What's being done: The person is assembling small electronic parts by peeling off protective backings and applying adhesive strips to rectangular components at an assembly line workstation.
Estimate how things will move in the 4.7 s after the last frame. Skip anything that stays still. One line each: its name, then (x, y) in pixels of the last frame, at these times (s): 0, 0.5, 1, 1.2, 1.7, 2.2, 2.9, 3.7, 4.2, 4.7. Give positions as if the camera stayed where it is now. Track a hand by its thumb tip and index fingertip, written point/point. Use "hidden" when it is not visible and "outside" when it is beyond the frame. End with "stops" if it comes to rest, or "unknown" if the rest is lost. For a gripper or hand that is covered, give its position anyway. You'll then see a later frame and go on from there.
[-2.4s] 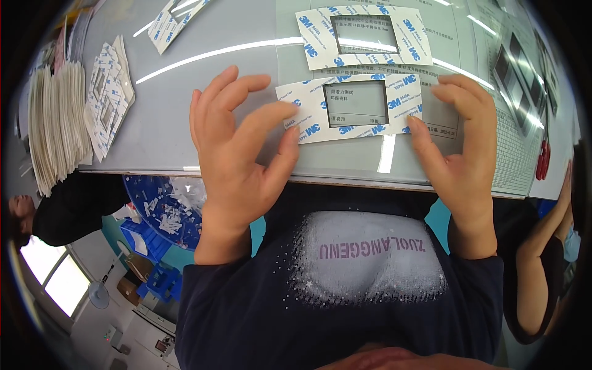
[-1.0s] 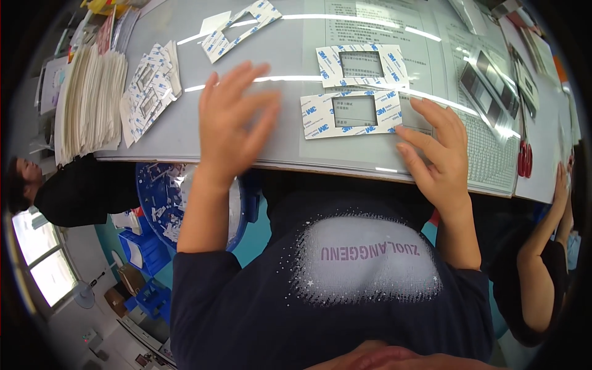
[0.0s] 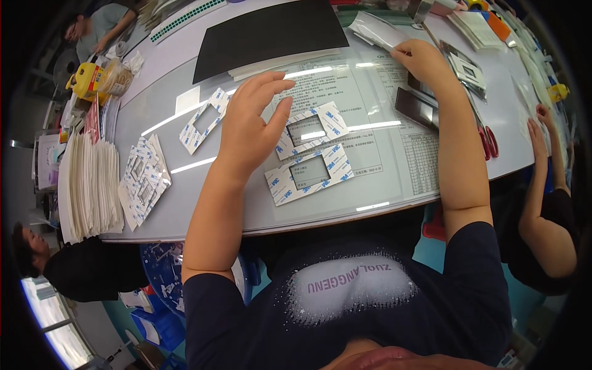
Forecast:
small white backing sheet: (384, 37) (302, 108) (313, 134) (313, 129) (286, 119) (242, 136) (271, 168) (274, 167) (275, 167) (247, 144)
small clear protective film: hidden hidden hidden hidden (304, 110) (306, 126) (305, 129) stops
left hand: (287, 100)/(289, 84) (295, 105)/(314, 96) (304, 128)/(317, 127) (302, 124)/(316, 125) (273, 109)/(276, 120) (238, 118)/(249, 122) (264, 148)/(285, 146) (268, 146)/(290, 140) (268, 146)/(288, 138) (246, 128)/(262, 108)
right hand: (394, 54)/(400, 53) (315, 126)/(309, 106) (324, 116)/(308, 110) (326, 114)/(313, 109) (328, 108)/(313, 104) (324, 108)/(324, 104) (324, 112)/(324, 112) (324, 114)/(324, 114) (322, 114)/(323, 114) (338, 89)/(330, 66)

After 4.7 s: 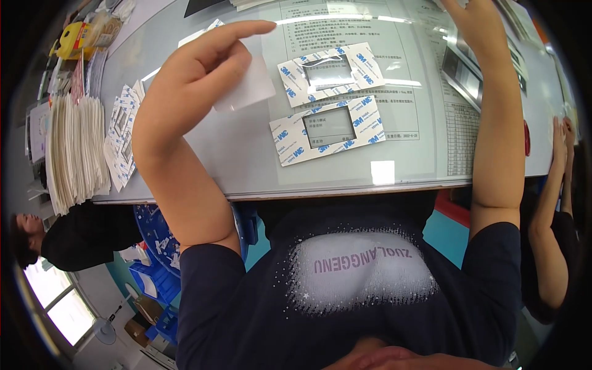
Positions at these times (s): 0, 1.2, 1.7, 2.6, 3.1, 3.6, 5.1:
white 3M adhesive frame: (328, 129) (328, 129) (328, 129) (328, 129) (328, 129) (328, 129) (309, 130)
small white backing sheet: hidden outside (334, 48) (351, 37) (318, 96) hidden hidden
small clear protective film: hidden hidden hidden hidden (354, 85) (345, 110) (315, 127)
left hand: (246, 63)/(271, 39) (309, 6)/(358, 28) (331, 33)/(345, 31) outside/(358, 18) (300, 83)/(320, 102) (190, 219)/(184, 212) (289, 164)/(312, 140)
right hand: (376, 29)/(369, 1) (325, 50)/(341, 36) (360, 28)/(360, 20) (375, 22)/(375, 14) (388, 71)/(378, 71) (372, 96)/(372, 89) (349, 156)/(318, 126)

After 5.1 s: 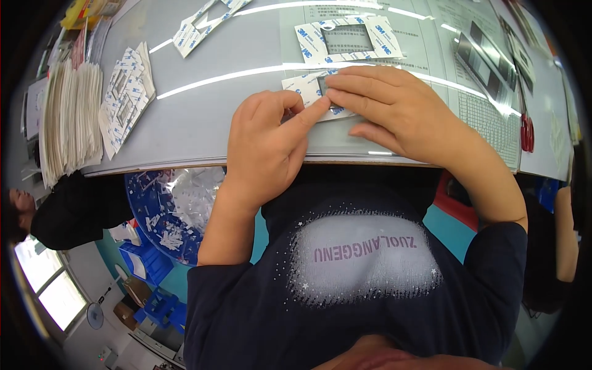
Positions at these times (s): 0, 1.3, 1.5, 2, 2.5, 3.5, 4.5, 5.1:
white 3M adhesive frame: (324, 92) (371, 182) (381, 190) (129, 92) hidden hidden hidden hidden
panel covered with 3M adhesive: (349, 40) (403, 126) (420, 140) (132, 81) hidden hidden hidden hidden
small clear protective film: (348, 39) (401, 125) (420, 137) hidden hidden hidden hidden hidden
small clear protective film: (330, 91) (369, 179) (379, 185) hidden hidden hidden hidden hidden
dark windowed panel: hidden hidden hidden (499, 51) (496, 55) (329, 50) (336, 58) (336, 49)
dark windowed panel: hidden hidden hidden hidden (494, 61) (331, 103) stops
large clear plastic film: hidden hidden hidden hidden hidden hidden (301, 52) (349, 69)
left hand: (299, 128)/(326, 103) (352, 209)/(376, 147) (356, 182)/(379, 141) (131, 121)/(125, 101) (213, 77)/(213, 41) (291, 100)/(287, 56) unknown
right hand: (362, 125)/(334, 89) (404, 184)/(391, 171) (419, 192)/(411, 180) (478, 92)/(488, 61) (490, 89)/(491, 72) (346, 83)/(337, 64) (290, 42)/(288, 31) (370, 91)/(378, 88)

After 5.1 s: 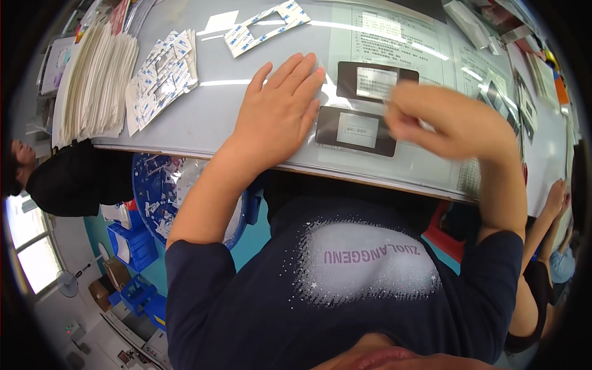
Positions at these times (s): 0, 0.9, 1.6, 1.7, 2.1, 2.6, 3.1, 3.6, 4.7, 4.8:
large clear plastic film: (384, 106) (479, 211) hidden hidden hidden hidden hidden hidden hidden hidden
sheet of 3M adhesive frames: (266, 27) (266, 27) (266, 27) (266, 27) (247, 28) outside (436, 65) (431, 67) (426, 59) (430, 61)
left hand: (312, 101)/(319, 71) (320, 96)/(324, 62) (168, 195)/(156, 187) (157, 164)/(153, 160) (229, 47)/(215, 27) outside (445, 68)/(449, 48) (438, 71)/(448, 52) (426, 38)/(442, 34) (426, 38)/(444, 35)
right hand: (397, 128)/(403, 126) (512, 192)/(506, 185) (476, 103)/(470, 75) (485, 86)/(475, 57) (405, 59)/(401, 48) (391, 79)/(392, 70) (432, 105)/(457, 97) (445, 97)/(455, 88) (422, 92)/(443, 78) (425, 93)/(446, 81)

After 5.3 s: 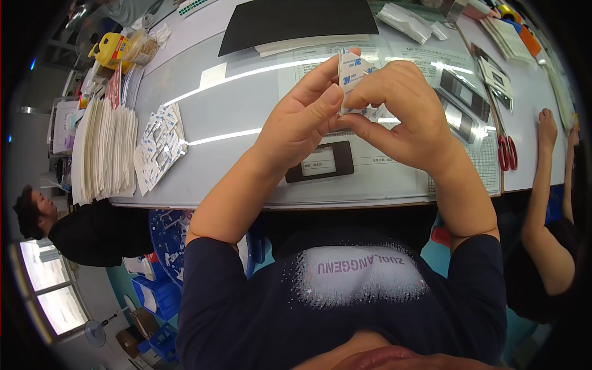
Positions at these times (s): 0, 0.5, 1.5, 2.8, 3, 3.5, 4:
sheet of 3M adhesive frames: (355, 81) (357, 84) (354, 79) (249, 78) (228, 92) (224, 109) (224, 109)
white 3M adhesive frame: hidden hidden hidden (408, 26) (394, 25) (359, 87) (311, 59)
left hand: (333, 84)/(352, 54) (337, 90)/(356, 58) (333, 85)/(351, 56) (221, 81)/(228, 61) (204, 95)/(186, 84) (336, 104)/(316, 105) (271, 103)/(250, 105)
right hand: (350, 118)/(355, 107) (355, 123)/(355, 113) (354, 118)/(357, 108) (448, 26)/(436, 18) (431, 27)/(423, 19) (349, 127)/(349, 127) (368, 58)/(366, 62)

